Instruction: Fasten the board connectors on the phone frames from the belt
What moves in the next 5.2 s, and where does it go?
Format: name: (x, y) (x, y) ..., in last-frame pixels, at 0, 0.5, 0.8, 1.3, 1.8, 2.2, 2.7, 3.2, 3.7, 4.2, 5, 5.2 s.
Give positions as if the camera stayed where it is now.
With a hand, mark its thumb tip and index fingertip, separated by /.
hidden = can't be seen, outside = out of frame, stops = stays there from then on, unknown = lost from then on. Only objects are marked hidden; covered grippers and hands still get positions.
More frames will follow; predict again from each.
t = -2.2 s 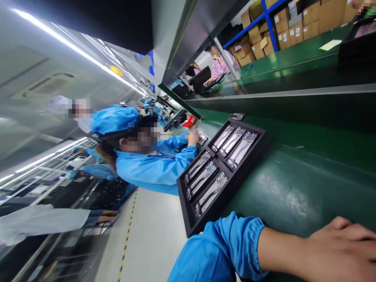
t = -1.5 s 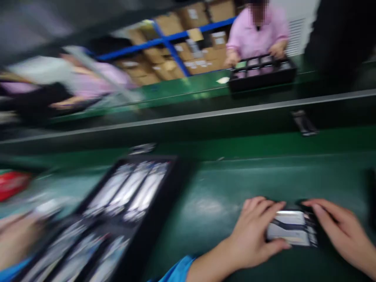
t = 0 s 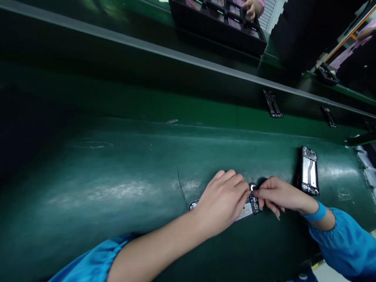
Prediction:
left hand: (248, 190)/(244, 197) (248, 191)/(243, 198) (247, 190)/(243, 199) (246, 186)/(245, 192) (246, 185)/(245, 191) (248, 184)/(247, 183) (248, 222)/(254, 192) (248, 222)/(253, 190) (247, 220)/(249, 194) (247, 221)/(251, 196) (208, 193)/(209, 202) (211, 193)/(212, 202)
right hand: (253, 195)/(260, 209) (256, 192)/(262, 207) (255, 191)/(260, 206) (255, 193)/(263, 207) (253, 191)/(263, 205) (257, 188)/(263, 202) (259, 198)/(265, 208) (260, 182)/(265, 197) (254, 174)/(260, 192) (253, 190)/(261, 203) (253, 193)/(260, 207) (253, 193)/(260, 208)

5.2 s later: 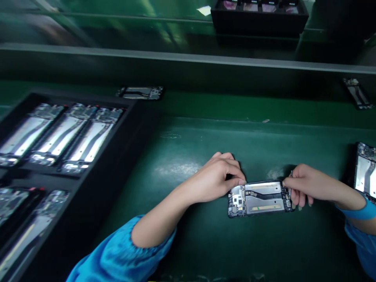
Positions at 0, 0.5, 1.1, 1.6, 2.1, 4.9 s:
black phone frame with silver plate: (261, 198) (262, 198) (263, 198) (262, 200) (269, 203) (327, 103)
black phone frame with silver plate: (140, 93) (140, 93) (140, 93) (140, 93) (140, 93) (194, 96)
left hand: (244, 179)/(245, 187) (246, 182)/(247, 186) (245, 182)/(247, 187) (265, 175)/(268, 184) (271, 179)/(270, 180) (188, 91)/(181, 89)
right hand: (285, 187)/(292, 203) (284, 187)/(291, 202) (285, 187)/(291, 204) (286, 185)/(291, 202) (282, 181)/(287, 196) (291, 131)/(287, 127)

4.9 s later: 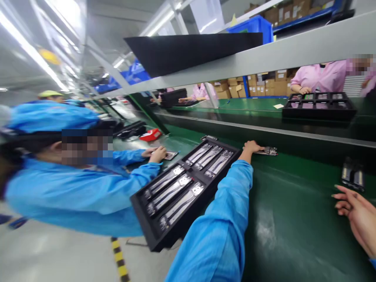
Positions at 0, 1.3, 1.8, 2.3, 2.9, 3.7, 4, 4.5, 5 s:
black phone frame with silver plate: (266, 150) (310, 259) (306, 265) (307, 269) (306, 269) (305, 268) (305, 269) (302, 256) (303, 257)
left hand: (260, 146)/(257, 144) (323, 249)/(313, 218) (326, 256)/(327, 252) (326, 256)/(323, 264) (329, 261)/(325, 273) (321, 248)/(325, 261) (323, 250)/(325, 259) outside/(336, 270) outside/(338, 268)

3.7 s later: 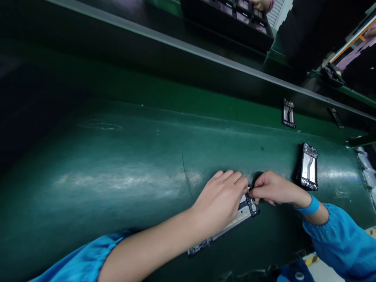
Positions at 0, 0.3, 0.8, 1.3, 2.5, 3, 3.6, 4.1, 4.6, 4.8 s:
black phone frame with silver plate: (225, 222) (225, 222) (221, 215) (223, 214) (223, 215) stops
left hand: (239, 188)/(241, 195) (240, 188)/(241, 193) (243, 230)/(250, 198) (241, 228)/(251, 196) (241, 227)/(245, 197) (239, 227)/(244, 203) (203, 198)/(203, 206) (204, 199)/(206, 206) (206, 202)/(209, 208) (207, 203)/(208, 208)
right hand: (252, 195)/(256, 204) (251, 195)/(259, 206) (260, 202)/(253, 201) (255, 187)/(263, 202) (254, 179)/(260, 197) (250, 195)/(257, 209) (250, 196)/(258, 211) stops

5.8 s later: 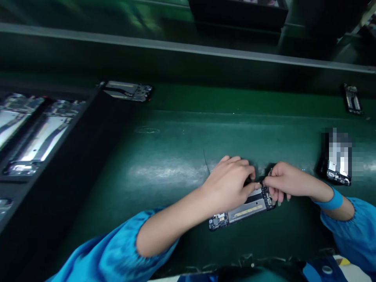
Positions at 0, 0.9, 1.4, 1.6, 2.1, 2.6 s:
black phone frame with silver plate: (242, 208) (250, 194) (248, 190) stops
left hand: (254, 181)/(252, 183) (256, 176)/(256, 180) (255, 173)/(255, 178) stops
right hand: (265, 184)/(273, 199) (267, 173)/(270, 184) (266, 171)/(269, 180) (266, 171)/(270, 182) (269, 173)/(275, 183) (267, 171)/(271, 180)

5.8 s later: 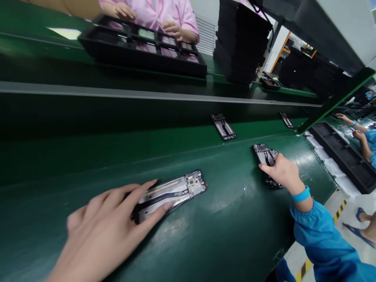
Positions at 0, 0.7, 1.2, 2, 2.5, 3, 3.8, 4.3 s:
black phone frame with silver plate: (170, 196) (185, 227) (201, 245) (195, 245) (188, 250) (187, 250) (188, 250) (216, 217)
black phone frame with silver plate: (267, 159) (243, 166) stops
left hand: (163, 199)/(156, 184) (199, 239)/(190, 202) (202, 257)/(200, 235) (209, 221)/(210, 228) (212, 222)/(212, 229) (211, 222)/(211, 232) (209, 218)/(211, 226) unknown
right hand: (261, 164)/(274, 163) (226, 206)/(221, 212) (219, 197)/(214, 204) (229, 221)/(236, 233) (223, 222)/(230, 235) (225, 221)/(230, 235) (221, 220)/(229, 233) (214, 212)/(223, 221)

